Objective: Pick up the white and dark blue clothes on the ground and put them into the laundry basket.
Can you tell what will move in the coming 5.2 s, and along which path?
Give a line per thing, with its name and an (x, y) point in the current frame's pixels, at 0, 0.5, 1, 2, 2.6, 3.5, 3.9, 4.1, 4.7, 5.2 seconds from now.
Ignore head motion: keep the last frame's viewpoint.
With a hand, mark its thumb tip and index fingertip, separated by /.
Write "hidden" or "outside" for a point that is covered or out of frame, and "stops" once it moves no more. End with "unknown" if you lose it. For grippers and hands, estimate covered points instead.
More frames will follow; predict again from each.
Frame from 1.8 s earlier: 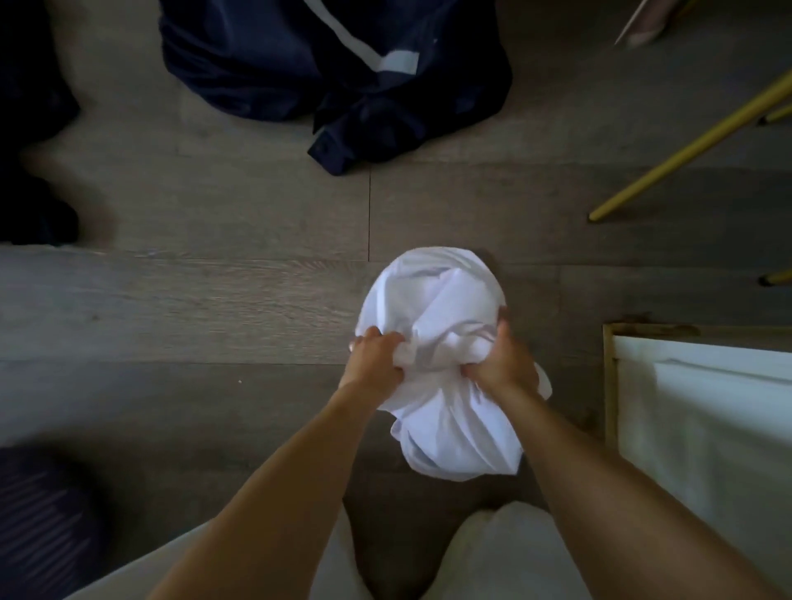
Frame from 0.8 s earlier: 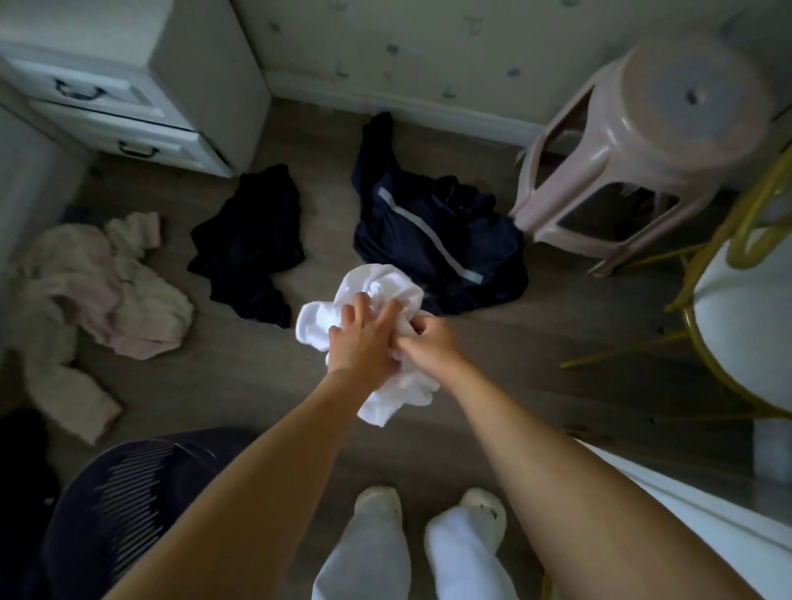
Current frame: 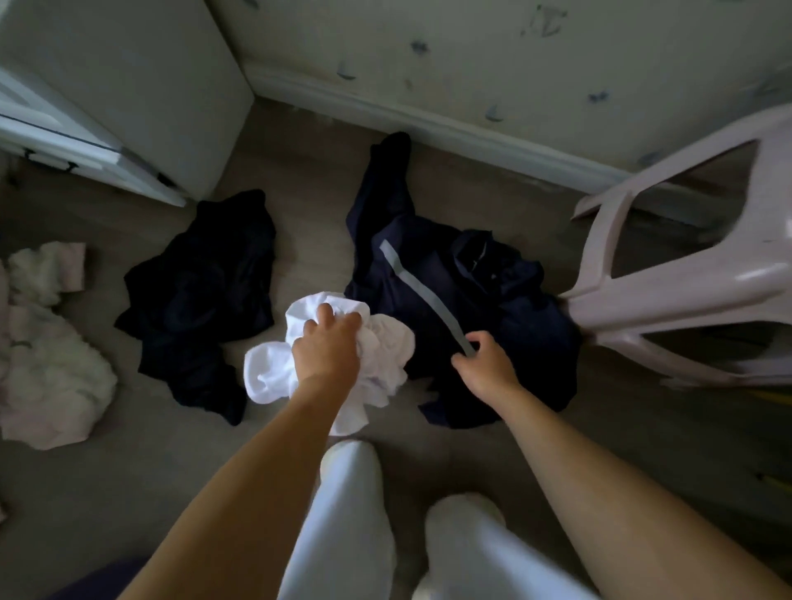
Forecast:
white garment: (340, 359) (364, 327) (358, 332) hidden hidden hidden hidden hidden outside outside
navy jacket with gray stripe: (464, 303) (464, 303) (460, 307) hidden hidden hidden hidden outside outside outside
left hand: (343, 343)/(353, 315) (377, 297)/(381, 280) (364, 304)/(366, 289) unknown
right hand: (451, 352)/(467, 332) (434, 331)/(472, 271) (438, 311)/(454, 313) unknown

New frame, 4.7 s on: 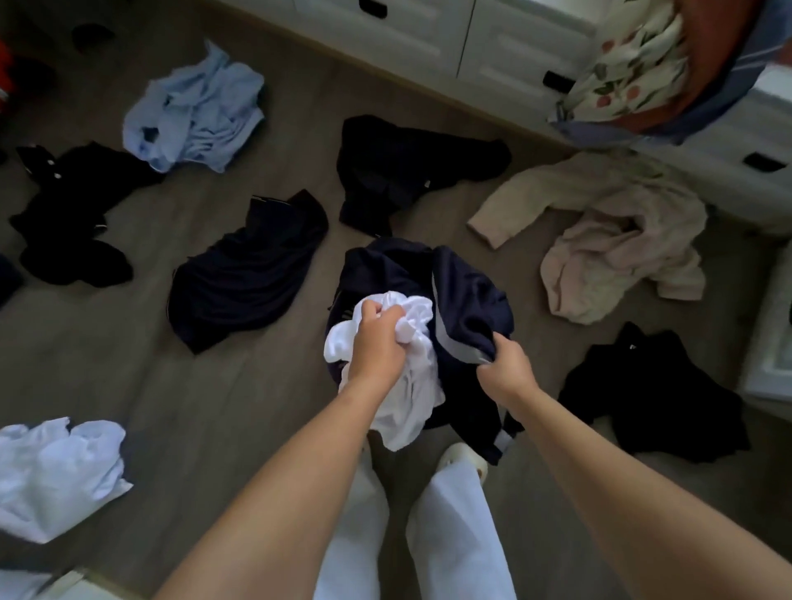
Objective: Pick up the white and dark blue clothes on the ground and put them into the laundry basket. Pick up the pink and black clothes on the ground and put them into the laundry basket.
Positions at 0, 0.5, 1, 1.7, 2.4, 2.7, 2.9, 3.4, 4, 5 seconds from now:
white garment: (396, 365) (393, 301) (393, 301) (393, 301) (393, 301) (393, 301) (393, 301) (393, 301) hidden hidden
navy jacket with gray stripe: (455, 334) (418, 322) (420, 324) (434, 348) (430, 342) (426, 332) (426, 336) (434, 353) stops
left hand: (397, 327)/(403, 324) (365, 381)/(361, 349) (387, 275)/(374, 233) (397, 300)/(404, 307) (437, 372)/(438, 358) (426, 362)/(430, 353) (438, 388)/(447, 366) (439, 351)/(435, 335) outside outside
right hand: (483, 368)/(472, 345) (435, 377)/(448, 342) (431, 352)/(451, 316) (449, 422)/(453, 392) (454, 331)/(469, 338) (443, 347)/(441, 330) (460, 367)/(475, 331) (473, 370)/(473, 358) outside outside

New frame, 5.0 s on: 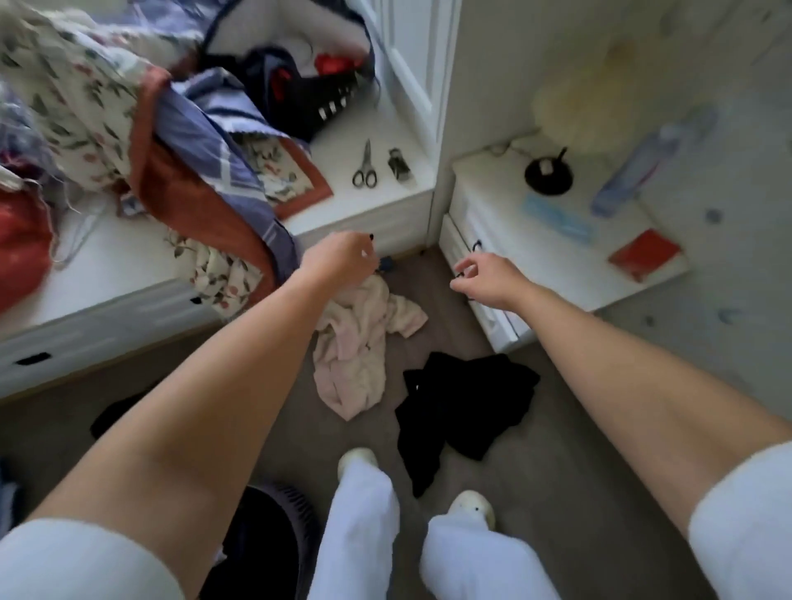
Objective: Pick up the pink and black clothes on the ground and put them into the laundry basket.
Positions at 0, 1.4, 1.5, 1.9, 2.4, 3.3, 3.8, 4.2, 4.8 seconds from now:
fluffy pink and cream cardigan: (356, 340) (347, 332) (348, 334) (342, 343) (262, 410) hidden outside outside outside
black garment: (460, 406) (441, 393) (433, 386) (405, 352) (328, 349) hidden outside outside (193, 560)
left hand: (376, 256)/(372, 259) (371, 338)/(368, 325) (374, 337)/(372, 323) (342, 335)/(339, 319) (215, 350)/(211, 317) unknown
right hand: (450, 285)/(454, 275) (432, 380)/(434, 370) (423, 369)/(425, 359) (413, 345)/(413, 336) (309, 327)/(303, 306) unknown

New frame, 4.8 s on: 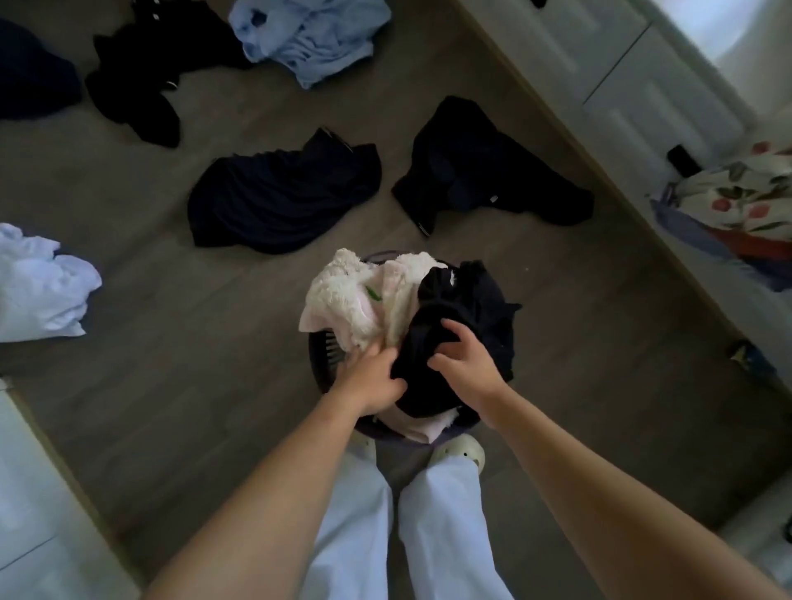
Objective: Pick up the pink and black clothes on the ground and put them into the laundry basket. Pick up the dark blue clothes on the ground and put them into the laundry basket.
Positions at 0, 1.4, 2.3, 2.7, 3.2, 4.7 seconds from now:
black garment: (455, 334) (450, 360) (445, 358) (436, 334) (434, 335) (433, 312)
left hand: (410, 381)/(405, 348) (314, 277)/(323, 284) (391, 367)/(395, 340) (383, 355)/(378, 326) (395, 355)/(382, 324) unknown
right hand: (429, 359)/(440, 319) (435, 313)/(442, 300) (435, 381)/(461, 360) (459, 308)/(450, 308) (395, 363)/(409, 316) unknown

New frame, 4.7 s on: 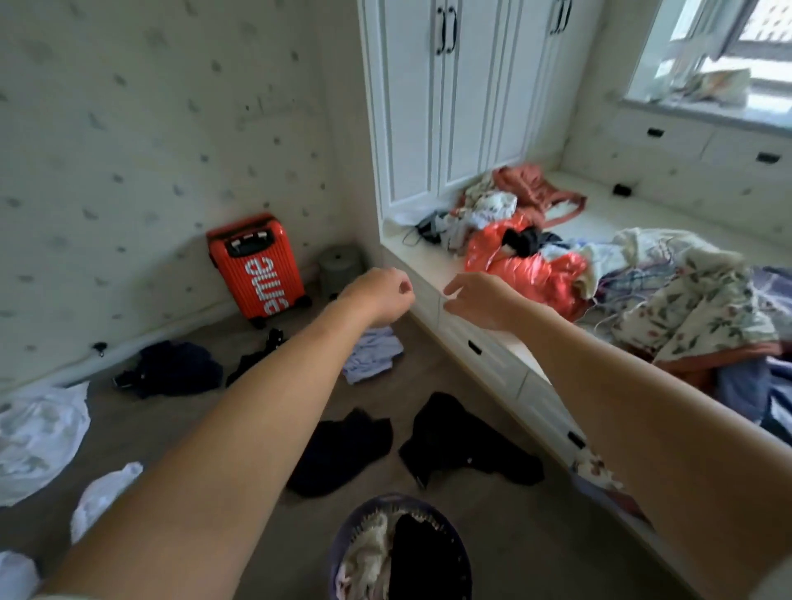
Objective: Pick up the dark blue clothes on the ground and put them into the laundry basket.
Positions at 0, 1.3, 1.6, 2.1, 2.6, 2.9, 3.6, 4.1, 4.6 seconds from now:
navy shirt with white trim: (340, 452) (340, 452) (340, 452) (340, 452) (332, 445) (344, 444) (360, 446) (371, 426) (365, 381)
dark navy garment with white tag: (460, 442) (460, 442) (460, 442) (460, 442) (448, 439) (445, 441) (438, 432) (432, 420) (405, 372)
left hand: (412, 292)/(411, 296) (374, 220)/(374, 231) (376, 316)/(377, 323) (395, 435)/(389, 434) (372, 457)/(364, 447) (379, 452)/(378, 439) (396, 443)/(380, 434) (382, 429)/(381, 421) (352, 395)/(344, 388)
right hand: (445, 305)/(444, 298) (404, 217)/(398, 217) (404, 320)/(400, 318) (430, 438)/(420, 415) (433, 437)/(421, 431) (422, 431)/(418, 431) (418, 434)/(405, 417) (417, 415)/(410, 408) (385, 372)/(374, 361)

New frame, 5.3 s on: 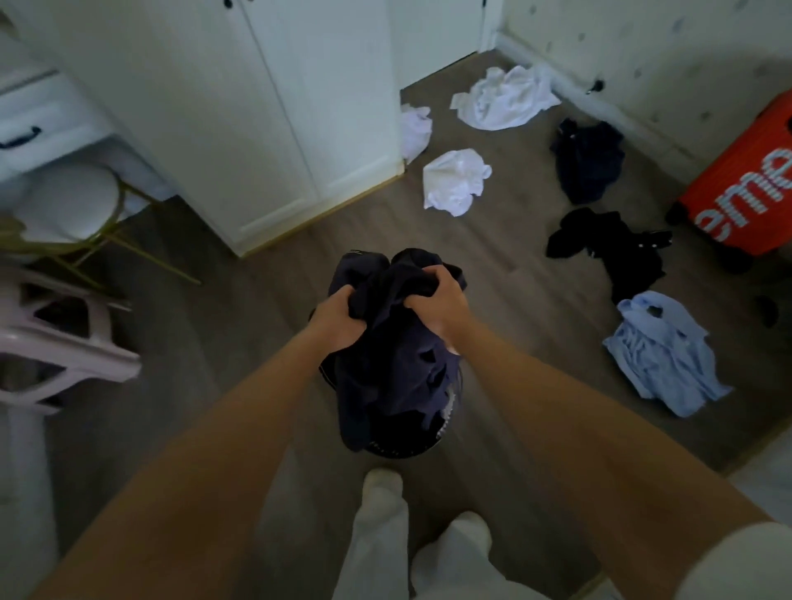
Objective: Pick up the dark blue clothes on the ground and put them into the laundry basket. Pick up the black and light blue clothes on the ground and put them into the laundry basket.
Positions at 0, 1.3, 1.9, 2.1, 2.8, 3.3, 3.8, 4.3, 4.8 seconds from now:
navy shirt with white trim: (365, 340) (367, 364) (375, 377) (374, 375) (384, 357) hidden hidden hidden hidden
dark navy garment with white tag: (418, 353) (407, 379) (419, 396) (417, 394) (411, 361) hidden hidden hidden hidden
left hand: (362, 322)/(360, 309) (384, 407)/(368, 375) (398, 417)/(386, 398) (395, 418)/(382, 400) (444, 248)/(437, 255) outside/(725, 31) outside outside outside
right hand: (405, 300)/(415, 277) (396, 399)/(407, 364) (398, 416)/(407, 389) (403, 419)/(407, 389) (499, 266)/(502, 267) outside outside outside outside

